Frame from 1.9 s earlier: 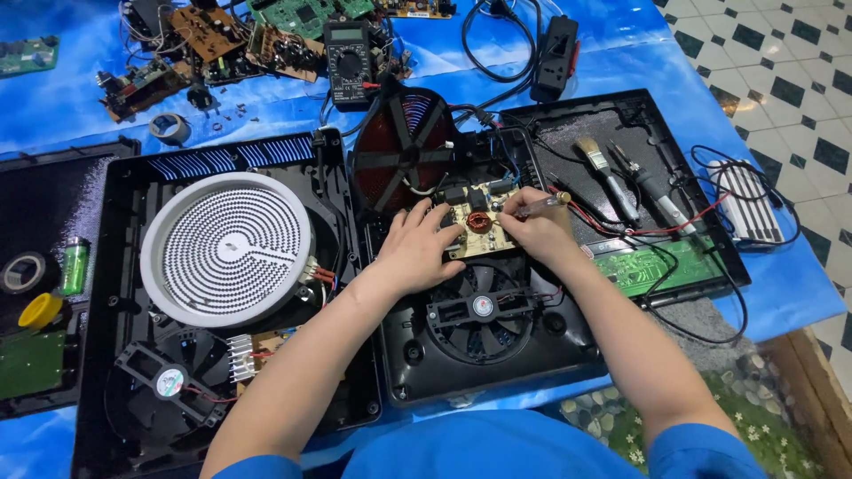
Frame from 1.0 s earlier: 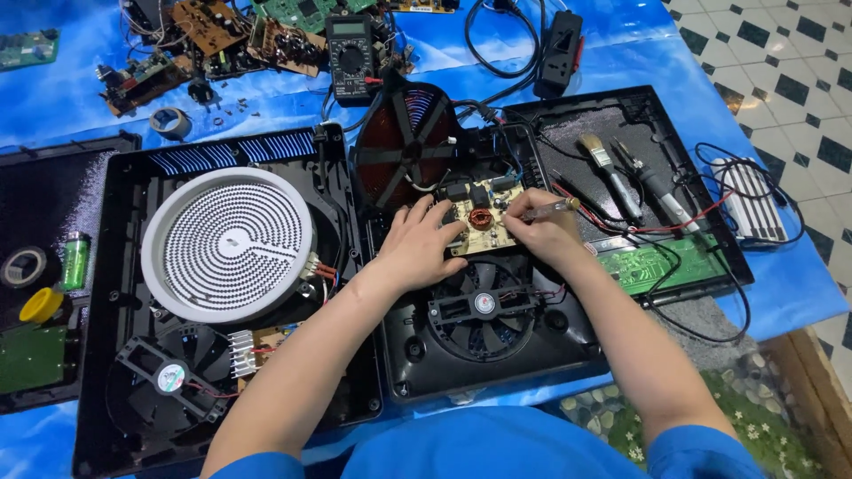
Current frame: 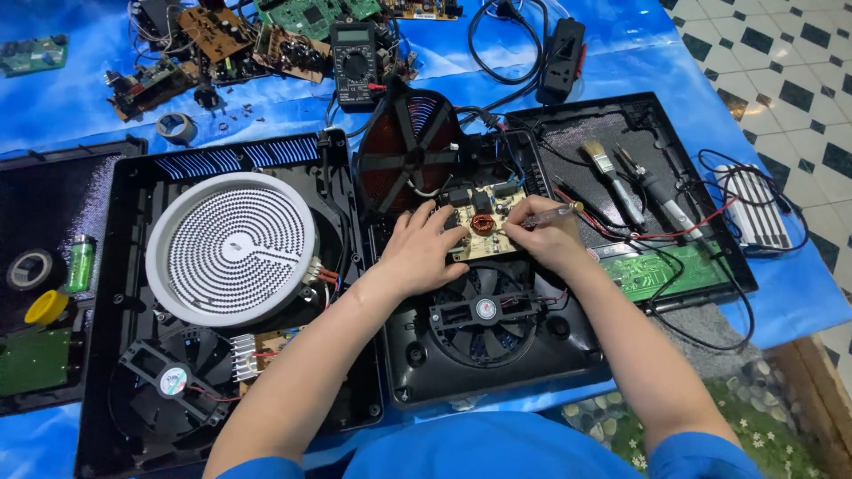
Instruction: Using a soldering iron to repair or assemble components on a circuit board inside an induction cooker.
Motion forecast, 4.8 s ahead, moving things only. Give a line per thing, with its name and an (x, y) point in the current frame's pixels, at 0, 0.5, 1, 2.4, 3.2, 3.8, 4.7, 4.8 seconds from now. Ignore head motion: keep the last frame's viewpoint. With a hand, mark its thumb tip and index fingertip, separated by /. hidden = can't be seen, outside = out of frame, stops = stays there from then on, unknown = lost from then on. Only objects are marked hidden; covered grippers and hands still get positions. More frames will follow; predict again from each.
clear-handled screwdriver with brass cap: (546, 217) (549, 213) (546, 210) (548, 243) (553, 240) (551, 243) (560, 230) (562, 227)
left hand: (464, 269)/(462, 231) (465, 267)/(461, 231) (465, 270)/(462, 229) (486, 257)/(490, 214) (486, 257)/(491, 216) (485, 257)/(490, 216) (498, 258)/(489, 217) (496, 257)/(489, 217)
right hand: (501, 225)/(510, 227) (505, 231)/(513, 230) (504, 229)/(511, 226) (511, 243)/(517, 246) (515, 242)/(521, 244) (513, 241)/(518, 244) (523, 228)/(526, 229) (525, 227)/(528, 228)

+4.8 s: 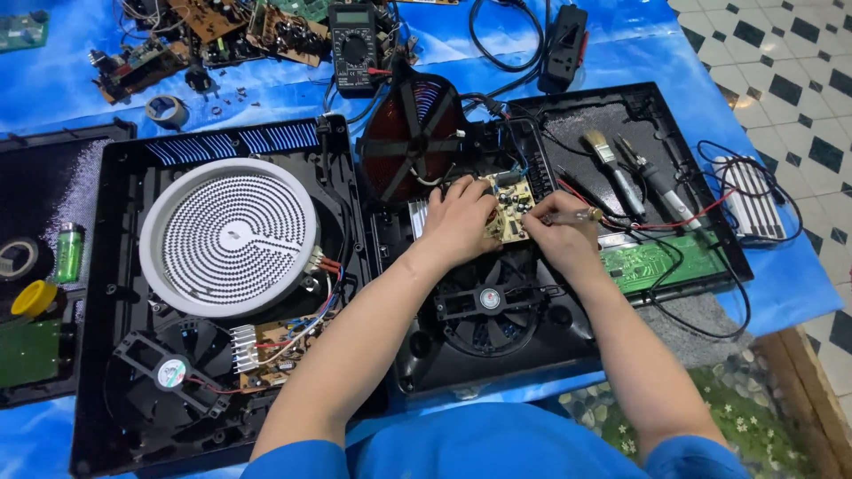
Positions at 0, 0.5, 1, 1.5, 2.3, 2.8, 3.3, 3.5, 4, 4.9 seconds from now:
clear-handled screwdriver with brass cap: (566, 217) (566, 221) (569, 222) (578, 219) (581, 219) (588, 204) (574, 196) (576, 179) (577, 186) (566, 172)
left hand: (499, 247)/(491, 206) (495, 245)/(491, 205) (493, 244)/(490, 206) (495, 246)/(490, 207) (520, 242)/(501, 189) (510, 244)/(506, 191) (513, 237)/(509, 194) (508, 234)/(508, 196) (503, 223)/(509, 196) (505, 244)/(505, 197)
right hand: (528, 217)/(532, 218) (525, 223)/(531, 223) (529, 226)/(534, 226) (538, 226)/(543, 227) (538, 220)/(544, 216) (543, 222)/(546, 218) (531, 214)/(536, 209) (546, 209)/(550, 199) (537, 215)/(545, 201) (534, 192)/(540, 189)

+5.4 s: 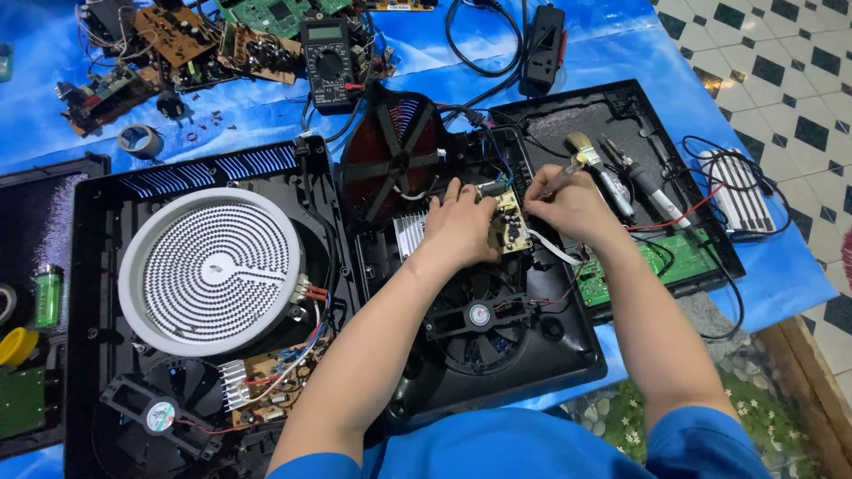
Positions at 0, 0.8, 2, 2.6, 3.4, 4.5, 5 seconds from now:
clear-handled screwdriver with brass cap: (556, 181) (543, 179) (546, 174) (509, 179) (537, 169) (514, 168) (515, 170)
left hand: (493, 256)/(491, 207) (490, 253)/(490, 209) (492, 256)/(489, 204) (482, 239)/(490, 208) (493, 261)/(477, 191) (470, 257)/(465, 195) (466, 254)/(469, 195)
right hand: (526, 208)/(530, 203) (517, 201)/(523, 200) (515, 189)/(519, 184) (499, 191)/(508, 197) (512, 195)/(511, 187) (500, 193)/(499, 187) (499, 191)/(501, 186)

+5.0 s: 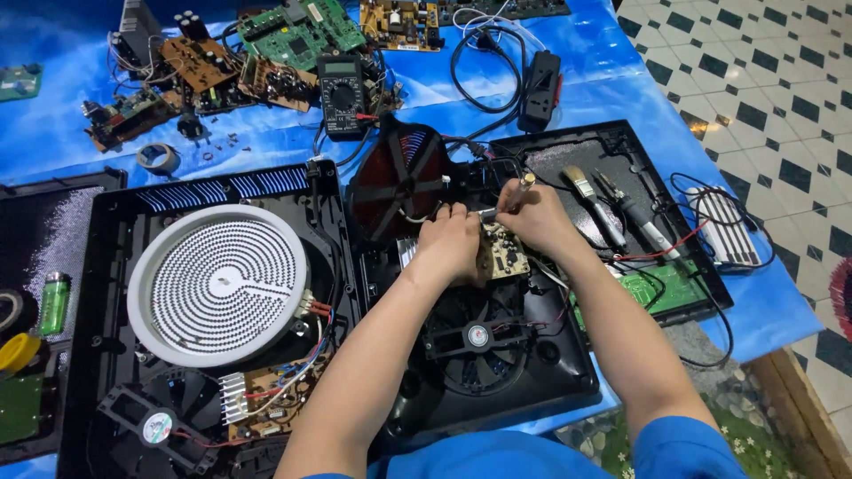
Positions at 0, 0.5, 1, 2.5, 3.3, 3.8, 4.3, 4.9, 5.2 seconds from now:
clear-handled screwdriver with brass cap: (515, 197) (518, 192) (529, 194) (523, 190) (510, 191) (512, 192) (512, 199) (508, 200) (534, 204)

